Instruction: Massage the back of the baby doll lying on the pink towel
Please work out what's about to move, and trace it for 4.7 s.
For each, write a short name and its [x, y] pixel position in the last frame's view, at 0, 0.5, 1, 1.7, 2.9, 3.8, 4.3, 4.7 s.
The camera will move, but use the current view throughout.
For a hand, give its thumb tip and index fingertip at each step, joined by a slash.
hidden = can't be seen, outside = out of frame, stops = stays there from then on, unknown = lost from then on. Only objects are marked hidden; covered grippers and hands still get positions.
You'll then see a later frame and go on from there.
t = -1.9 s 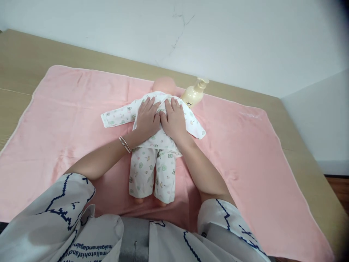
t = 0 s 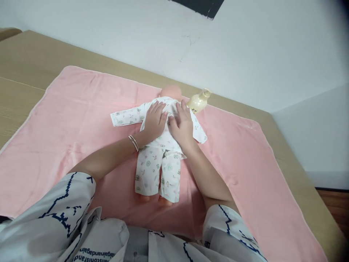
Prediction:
left hand: [166, 112]/[167, 105] [189, 122]/[192, 111] [183, 65]/[199, 73] [170, 90]/[180, 99] unknown
right hand: [170, 118]/[172, 104] [211, 100]/[220, 81] [197, 100]/[204, 83] [192, 103]/[194, 90] [138, 201]/[137, 165] [137, 212]/[121, 192] [156, 144]/[159, 113] [163, 120]/[163, 106]

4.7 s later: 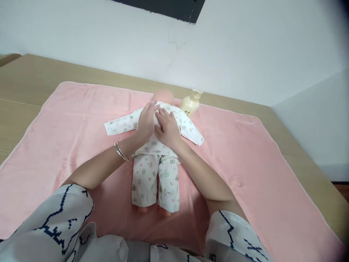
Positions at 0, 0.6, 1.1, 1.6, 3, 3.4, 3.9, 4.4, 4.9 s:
left hand: [151, 102]/[158, 103] [155, 113]/[158, 109] [156, 115]/[158, 110] [158, 117]/[160, 111] [162, 118]/[160, 109] [161, 120]/[162, 119] [162, 120]/[164, 113] [160, 120]/[159, 112] [159, 122]/[162, 119]
right hand: [156, 126]/[154, 112] [158, 123]/[159, 111] [163, 117]/[162, 108] [160, 121]/[156, 112] [162, 123]/[167, 110] [163, 125]/[165, 114] [163, 122]/[163, 110] [162, 123]/[163, 112] [162, 129]/[164, 115]

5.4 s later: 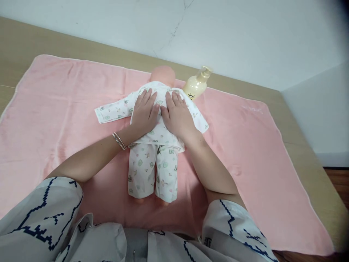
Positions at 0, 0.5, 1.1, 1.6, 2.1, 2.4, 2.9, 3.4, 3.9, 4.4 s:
left hand: [158, 106]/[158, 94] [157, 106]/[159, 99] [157, 108]/[157, 100] [156, 109]/[158, 107] [157, 112]/[158, 110] [157, 108]/[157, 99] [157, 111]/[160, 105] [155, 108]/[159, 98] stops
right hand: [163, 107]/[168, 93] [160, 110]/[166, 94] [162, 109]/[167, 96] [163, 112]/[164, 108] [163, 114]/[165, 102] [162, 108]/[167, 95] [158, 120]/[159, 102] [169, 105]/[171, 89] [162, 109]/[158, 96] [163, 110]/[160, 96]

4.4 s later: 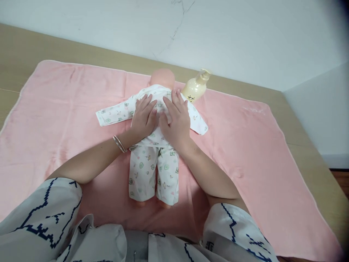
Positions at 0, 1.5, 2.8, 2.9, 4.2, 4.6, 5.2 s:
left hand: [155, 110]/[158, 102] [158, 75]/[182, 84] unknown
right hand: [163, 113]/[160, 98] [181, 93]/[188, 75] unknown

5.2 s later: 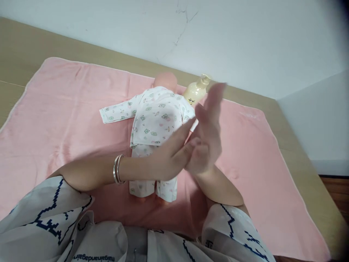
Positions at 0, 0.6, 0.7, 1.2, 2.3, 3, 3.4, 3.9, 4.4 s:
left hand: [195, 129]/[195, 108] [158, 103]/[158, 96] [157, 103]/[158, 97] [156, 104]/[158, 97] [164, 108]/[165, 101] [160, 111]/[163, 106] [159, 112]/[162, 98] [158, 111]/[161, 107] [160, 113]/[165, 106]
right hand: [179, 127]/[175, 92] [164, 107]/[165, 96] [163, 110]/[167, 98] [165, 107]/[168, 96] [168, 105]/[170, 95] [166, 112]/[166, 100] [165, 109]/[166, 96] [166, 114]/[164, 101] [164, 112]/[165, 100]

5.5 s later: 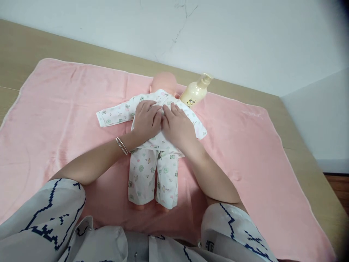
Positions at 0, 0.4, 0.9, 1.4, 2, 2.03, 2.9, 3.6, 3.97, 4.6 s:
left hand: [159, 111]/[161, 110] [160, 110]/[161, 102] [157, 110]/[161, 103] [156, 112]/[161, 104] [157, 113]/[161, 107] [157, 114]/[161, 108] [159, 113]/[159, 108] [162, 111]/[162, 98] [160, 114]/[162, 102] [159, 113]/[160, 102]
right hand: [163, 116]/[163, 105] [164, 109]/[167, 98] [164, 110]/[166, 97] [165, 115]/[166, 98] [165, 120]/[166, 101] [164, 120]/[166, 101] [165, 121]/[163, 106] [165, 111]/[166, 97] [165, 114]/[167, 101] [165, 115]/[168, 102]

